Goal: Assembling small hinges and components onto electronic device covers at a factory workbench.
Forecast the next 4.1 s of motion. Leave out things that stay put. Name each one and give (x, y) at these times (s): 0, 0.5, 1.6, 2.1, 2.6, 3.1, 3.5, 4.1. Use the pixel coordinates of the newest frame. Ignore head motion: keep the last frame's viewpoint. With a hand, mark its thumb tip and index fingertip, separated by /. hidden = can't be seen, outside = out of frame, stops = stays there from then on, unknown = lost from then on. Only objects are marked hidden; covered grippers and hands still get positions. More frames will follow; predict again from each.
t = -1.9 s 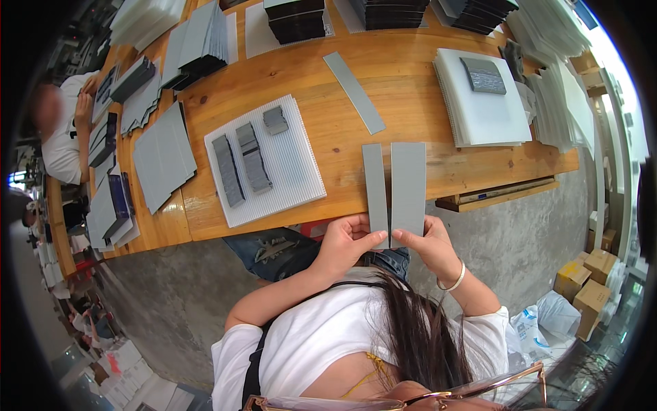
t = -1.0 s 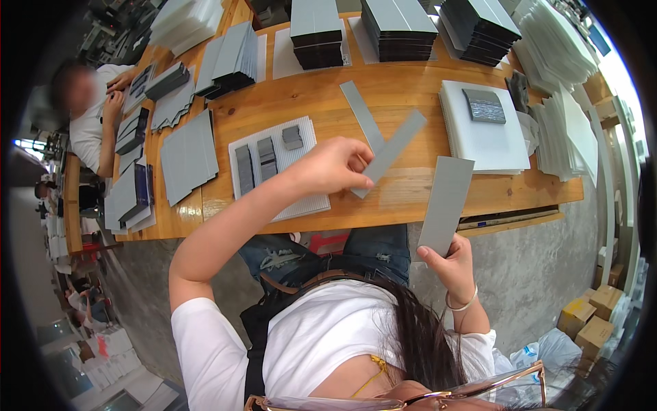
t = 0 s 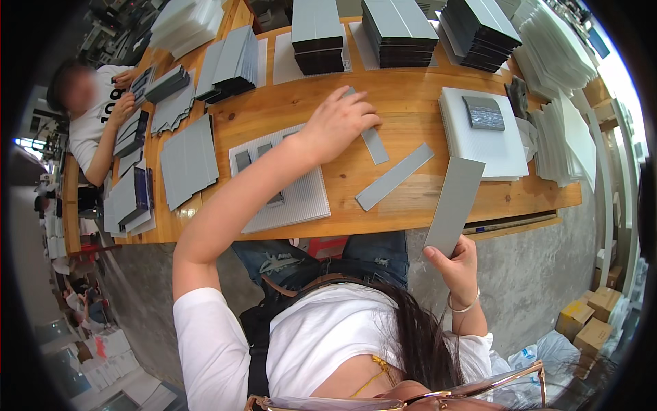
wide gray strip: (455, 207) (457, 206) (434, 184) (294, 165) (201, 134) (160, 116) (168, 112) (167, 112)
left hand: (361, 121)/(372, 112) (354, 130)/(359, 115) (405, 208)/(409, 181) (290, 198)/(289, 175) (198, 201)/(186, 182) (184, 194)/(164, 185) (184, 197)/(164, 183) (176, 197)/(171, 185)
right hand: (425, 249)/(431, 247) (429, 249)/(433, 245) (408, 231)/(413, 223) (327, 189)/(332, 182) (232, 134)/(232, 121) (178, 107)/(176, 96) (183, 104)/(181, 92) (181, 104)/(183, 91)

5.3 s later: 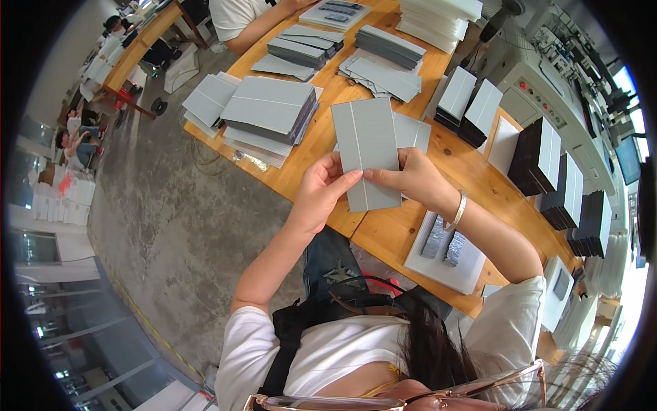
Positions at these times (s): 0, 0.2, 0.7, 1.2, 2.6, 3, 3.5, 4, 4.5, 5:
gray panel with white line: (366, 153) (366, 151) (365, 149) (366, 148) (382, 72) stops
narrow gray strip: hidden hidden hidden hidden (347, 141) (375, 122) (449, 170) (444, 184) (432, 175) (421, 178)
wide gray strip: hidden hidden hidden hidden hidden hidden (399, 155) (399, 172) (395, 175) (401, 178)
left hand: (358, 171)/(357, 158) (356, 169)/(354, 156) (354, 167)/(353, 154) (355, 165)/(353, 152) (343, 150)/(337, 132) (370, 135)/(359, 120) (393, 207)/(404, 179) (396, 224)/(404, 192) (387, 223)/(394, 202) (396, 207)/(398, 205)
right hand: (368, 174)/(378, 174) (366, 173)/(374, 172) (365, 169)/(373, 167) (367, 167)/(370, 164) (379, 75)/(386, 61) (376, 117)/(379, 123) (450, 161)/(447, 162) (446, 177)/(444, 176) (434, 168)/(434, 168) (424, 166)/(422, 169)

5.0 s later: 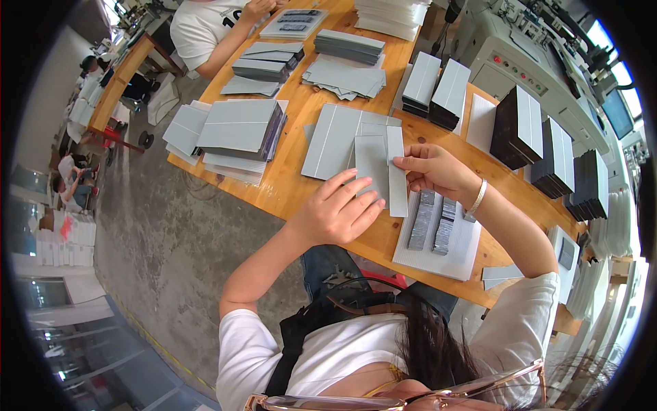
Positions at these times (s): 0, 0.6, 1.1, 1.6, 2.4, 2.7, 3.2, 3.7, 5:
narrow gray strip: (396, 172) (394, 172) (360, 68) (353, 68) (346, 77) (345, 77) (345, 78) (437, 130) (514, 280)
wide gray strip: (372, 175) (373, 176) (348, 77) (340, 77) stops
left hand: (372, 204)/(374, 203) (385, 224)/(384, 216) (377, 214)/(376, 185) (377, 211)/(377, 188) (376, 209)/(376, 188) (375, 209)/(375, 188) (374, 209)/(375, 188) (365, 207)/(368, 186) unknown
right hand: (396, 159)/(396, 162) (392, 163)/(394, 155) (353, 65)/(353, 61) (347, 63)/(350, 60) (344, 83)/(355, 71) (343, 84)/(355, 68) (343, 81)/(349, 70) (451, 134)/(448, 124) (519, 285)/(517, 273)

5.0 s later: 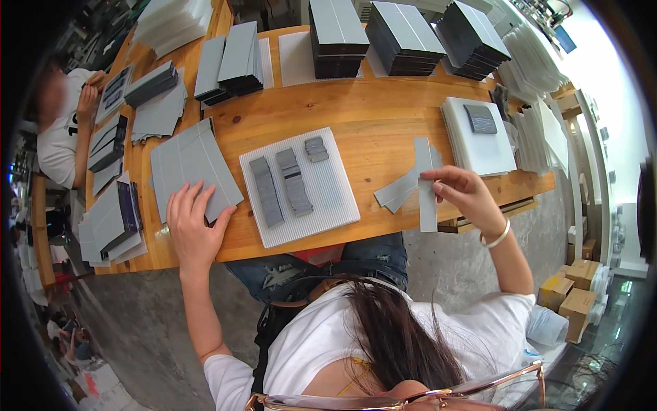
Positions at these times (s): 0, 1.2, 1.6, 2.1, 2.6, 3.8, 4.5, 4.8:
narrow gray strip: (426, 184) (404, 203) (404, 203) (404, 203) (404, 203) (404, 203) hidden hidden
gray panel with white line: (210, 170) (211, 168) (213, 160) (230, 172) (256, 166) (225, 167) (202, 181) (163, 139)
right hand: (435, 186)/(424, 174) (214, 151)/(232, 135) (221, 161)/(225, 141) (253, 174)/(260, 173) (280, 172)/(283, 172) (421, 178)/(417, 169) (352, 237)/(351, 231) (364, 236)/(363, 229)

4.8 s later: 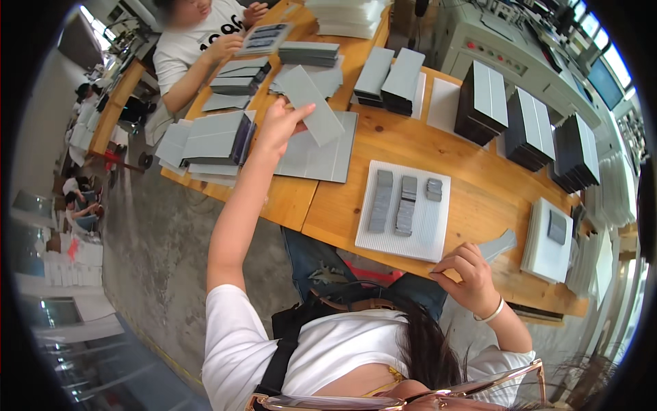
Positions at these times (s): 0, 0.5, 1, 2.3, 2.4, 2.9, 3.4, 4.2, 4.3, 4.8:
gray panel with white line: (311, 105) (297, 86) stops
small gray chip: (434, 270) (443, 272) (445, 255) (427, 240) (427, 242) (426, 242) (435, 197) hidden hidden hidden
left hand: (313, 107)/(309, 100) (298, 83)/(295, 80) (382, 148)/(381, 153) (418, 245)/(419, 239) (419, 247)/(419, 240) (418, 252)/(418, 243) (332, 180)/(321, 161) (280, 144)/(271, 133) (277, 143)/(269, 133) (278, 141)/(274, 137)
right hand: (436, 276)/(441, 270) (446, 276)/(449, 269) (450, 267)/(447, 255) (430, 248)/(431, 241) (429, 250)/(430, 244) (427, 252)/(428, 248) (444, 206)/(444, 204) (379, 154)/(380, 147) (370, 148)/(373, 143) (358, 147)/(364, 147)

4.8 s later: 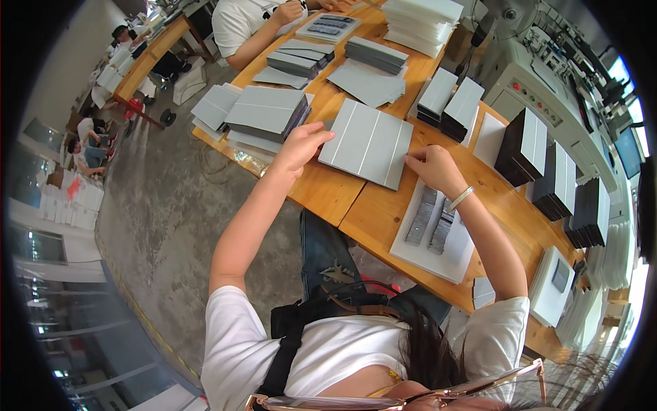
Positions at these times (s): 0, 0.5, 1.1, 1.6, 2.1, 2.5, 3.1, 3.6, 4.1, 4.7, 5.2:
narrow gray strip: (526, 273) (526, 273) (526, 273) (526, 273) (526, 273) (526, 273) (526, 273) (519, 288) (524, 291) (521, 292) (532, 255)
narrow gray strip: hidden hidden hidden hidden hidden hidden (492, 293) (487, 292) (492, 289) (491, 290) (506, 244)
stack of square gray panels: (366, 143) (366, 146) (357, 155) (355, 164) (356, 162) (359, 156) (344, 167) stops
left hand: (332, 132)/(325, 126) (348, 144)/(341, 132) (329, 170)/(321, 147) (337, 167)/(319, 131) (336, 172)/(323, 149) (342, 154)/(338, 139) (325, 158)/(321, 149) (320, 154)/(320, 154) (316, 148)/(308, 139) stops
right hand: (408, 158)/(411, 159) (405, 157)/(412, 150) (394, 167)/(397, 151) (389, 177)/(395, 159) (389, 173)/(399, 152) (393, 158)/(398, 150) (505, 285)/(506, 267) (506, 293)/(509, 277) (506, 296)/(512, 281) (505, 300)/(507, 286) (517, 258)/(521, 253)

